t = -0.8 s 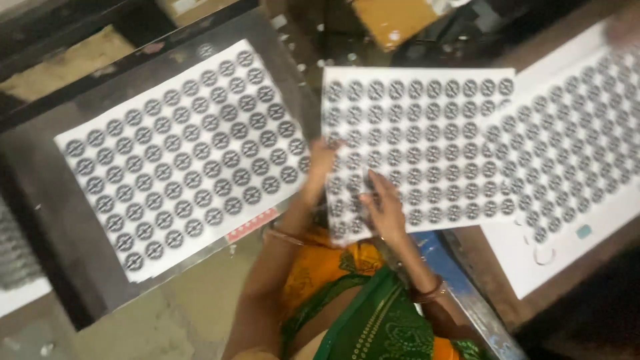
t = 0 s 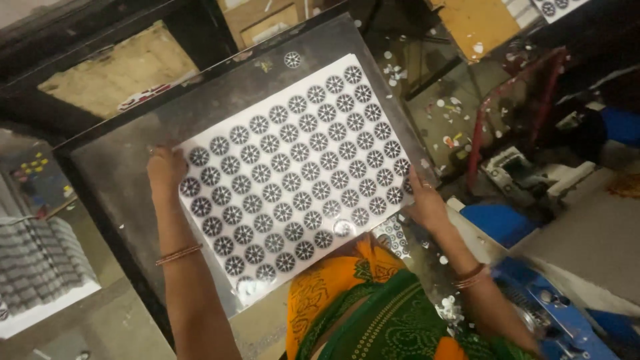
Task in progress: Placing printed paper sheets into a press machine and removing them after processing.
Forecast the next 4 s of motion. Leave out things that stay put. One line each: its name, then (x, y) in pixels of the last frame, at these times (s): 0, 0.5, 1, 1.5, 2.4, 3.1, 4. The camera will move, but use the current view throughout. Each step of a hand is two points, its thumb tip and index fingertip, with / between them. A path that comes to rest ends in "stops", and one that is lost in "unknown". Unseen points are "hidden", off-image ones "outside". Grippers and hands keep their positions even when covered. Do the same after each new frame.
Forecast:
white sheet printed with black wheels: (290, 177) (272, 180) (266, 185) (266, 185) hidden hidden hidden
white sheet printed with black wheels: hidden hidden hidden (581, 210) (285, 183) (272, 187) (269, 188)
white sheet printed with black wheels: hidden hidden hidden outside hidden hidden (557, 208)
left hand: (175, 151)/(156, 145) (239, 146)/(220, 137) (463, 216)/(461, 199) (459, 184)/(453, 189) (168, 157)/(149, 146) (288, 163)/(279, 149) (447, 184)/(440, 182)
right hand: (406, 214)/(412, 165) (416, 225)/(433, 200) unknown

